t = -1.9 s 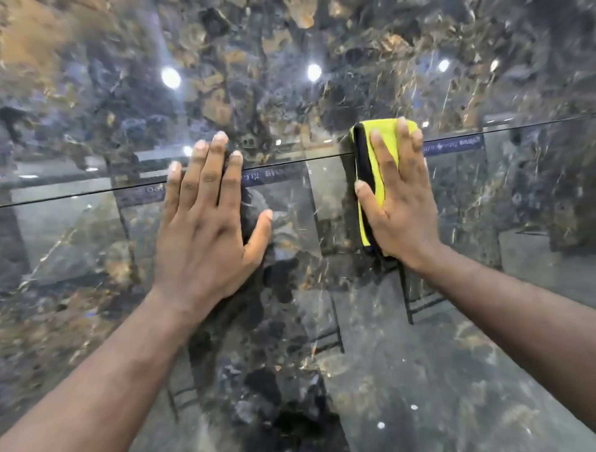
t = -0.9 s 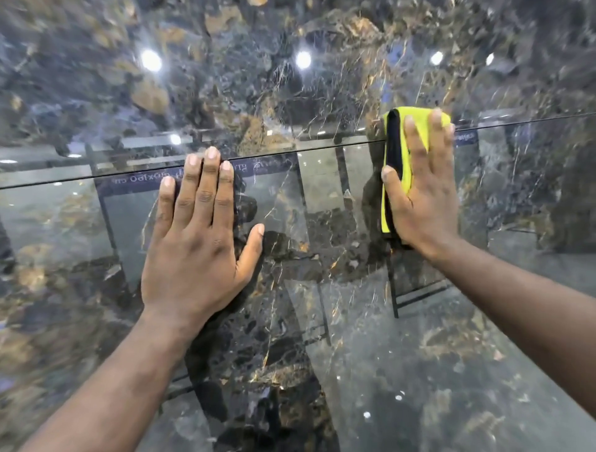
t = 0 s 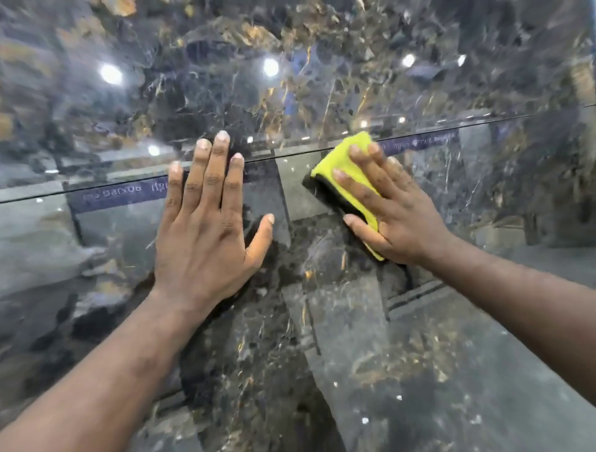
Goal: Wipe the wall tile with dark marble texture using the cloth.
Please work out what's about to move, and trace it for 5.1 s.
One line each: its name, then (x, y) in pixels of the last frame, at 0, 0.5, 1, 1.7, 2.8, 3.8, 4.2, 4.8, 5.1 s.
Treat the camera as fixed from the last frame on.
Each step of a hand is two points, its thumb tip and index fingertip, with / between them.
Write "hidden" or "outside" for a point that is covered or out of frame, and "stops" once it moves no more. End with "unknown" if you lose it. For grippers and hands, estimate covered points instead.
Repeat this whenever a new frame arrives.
yellow cloth with black trim: (352, 188) (406, 166) (391, 190) (451, 168) (495, 167) (539, 141) (558, 143) (587, 143) outside
left hand: (266, 211)/(227, 151) (300, 208)/(266, 152) (301, 211)/(266, 154) (407, 178)/(377, 133) (433, 186)/(412, 138) (490, 166)/(473, 122) (518, 159)/(502, 119) (524, 163)/(513, 122) (522, 164)/(514, 124)
right hand: (356, 202)/(355, 157) (392, 168)/(406, 126) (392, 214)/(387, 173) (446, 192)/(442, 155) (493, 176)/(497, 137) (535, 160)/(537, 127) (559, 150)/(563, 118) (576, 156)/(587, 124) (585, 133)/outside

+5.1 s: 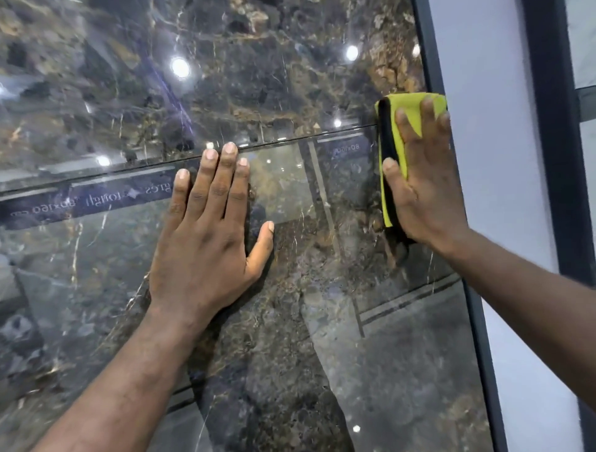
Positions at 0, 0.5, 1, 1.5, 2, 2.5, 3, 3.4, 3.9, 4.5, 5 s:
yellow cloth with black trim: (412, 160) (400, 185) (409, 226) (418, 251) (405, 258) (386, 238) (356, 229) (358, 211) (296, 245) (242, 257) (192, 324)
left hand: (263, 220)/(230, 159) (261, 221)/(229, 162) (263, 221)/(228, 165) (264, 225)/(229, 168) (261, 229)/(228, 167) (262, 229)/(229, 167) (263, 230)/(230, 169) (264, 229)/(231, 171) (153, 274)/(124, 208) (73, 319)/(44, 250) (73, 322)/(41, 250)
right hand: (389, 163)/(405, 111) (393, 202)/(392, 162) (392, 240)/(398, 195) (403, 256)/(416, 209) (387, 259)/(402, 207) (361, 245)/(376, 185) (334, 252)/(346, 191) (333, 231)/(344, 178) (290, 266)/(293, 213) (215, 274)/(228, 218) (182, 345)/(181, 291)

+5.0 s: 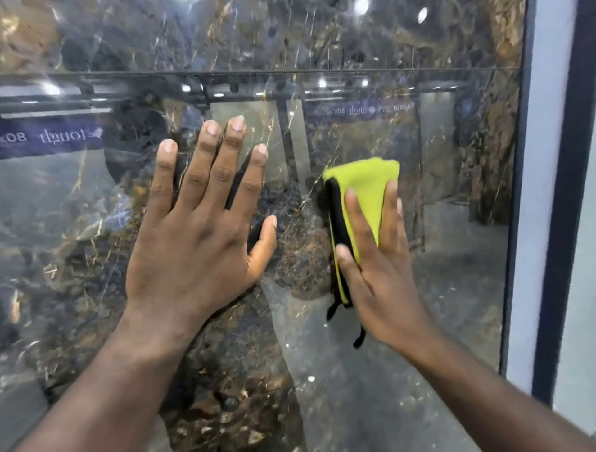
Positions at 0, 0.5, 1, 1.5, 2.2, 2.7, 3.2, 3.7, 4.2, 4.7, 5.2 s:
yellow cloth with black trim: (362, 226) (368, 226) (344, 210) (214, 245) (227, 232) (173, 256) (103, 350) (9, 394) outside outside outside
left hand: (267, 216)/(249, 141) (266, 216)/(247, 144) (159, 266)/(136, 183) (5, 318)/outside (3, 324)/outside (11, 321)/outside outside outside outside outside outside
right hand: (344, 246)/(355, 196) (353, 233)/(370, 182) (314, 210)/(347, 160) (178, 267)/(204, 200) (192, 235)/(228, 170) (150, 298)/(154, 232) (86, 381)/(94, 309) outside/(14, 292) outside outside outside

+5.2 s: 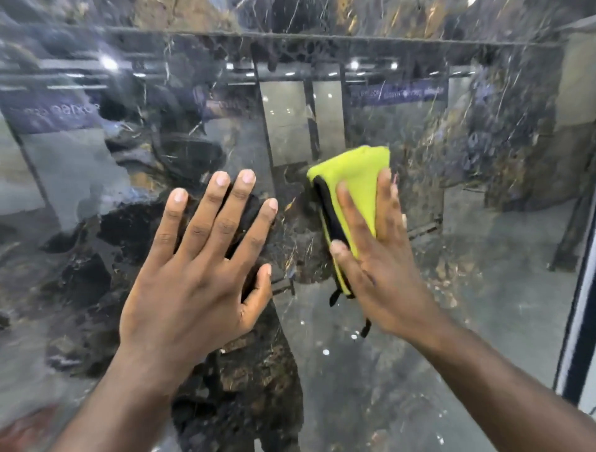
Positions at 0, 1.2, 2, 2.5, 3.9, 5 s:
yellow cloth with black trim: (353, 212) (231, 276) (246, 233) (154, 240) outside hidden
left hand: (260, 260)/(258, 193) (21, 336)/outside (34, 332)/(1, 251) outside outside unknown
right hand: (338, 242)/(347, 185) (206, 282)/(230, 214) (206, 245)/(233, 176) (99, 269)/(119, 191) outside unknown

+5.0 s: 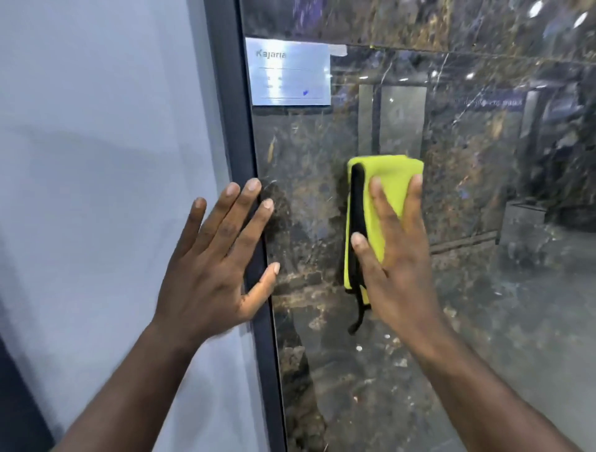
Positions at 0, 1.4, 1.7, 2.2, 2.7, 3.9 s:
yellow cloth with black trim: (381, 226) (327, 251) (337, 285) (335, 293) (356, 282) (434, 231)
left hand: (268, 254)/(254, 198) (257, 280)/(245, 224) (254, 276)/(240, 224) (259, 283)/(242, 223) (268, 299)/(261, 239) (340, 235)/(331, 188)
right hand: (358, 233)/(377, 181) (290, 265)/(327, 216) (300, 300)/(331, 251) (304, 312)/(331, 265) (314, 306)/(344, 256) (411, 221)/(448, 190)

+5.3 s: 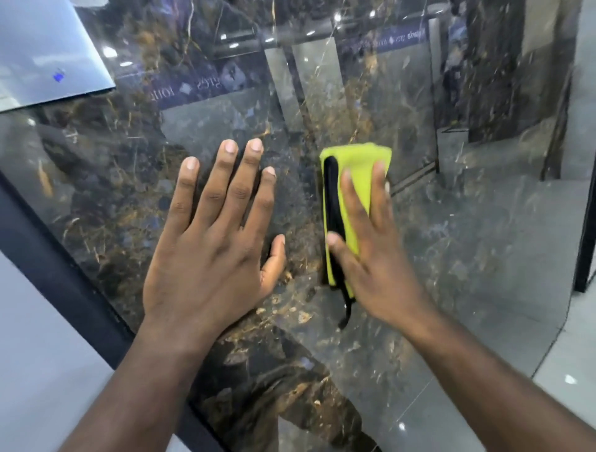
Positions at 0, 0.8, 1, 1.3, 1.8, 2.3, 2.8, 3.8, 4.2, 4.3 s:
yellow cloth with black trim: (355, 216) (427, 156) (456, 146) (450, 156) (465, 161) (477, 119) (511, 82) (504, 109) (522, 89) (547, 75)
left hand: (274, 230)/(255, 162) (381, 148)/(364, 96) (380, 160)/(370, 103) (380, 162)/(371, 106) (382, 165)/(373, 106) (401, 144)/(392, 92) (459, 100)/(448, 55) (463, 110)/(453, 61) (500, 92)/(498, 42) (505, 90)/(505, 40)
right hand: (336, 240)/(358, 181) (408, 184)/(426, 133) (433, 146)/(453, 99) (428, 170)/(447, 120) (441, 164)/(468, 114) (450, 135)/(478, 78) (481, 111)/(506, 57) (498, 122)/(512, 80) (517, 109)/(535, 62) (527, 94)/(547, 48)

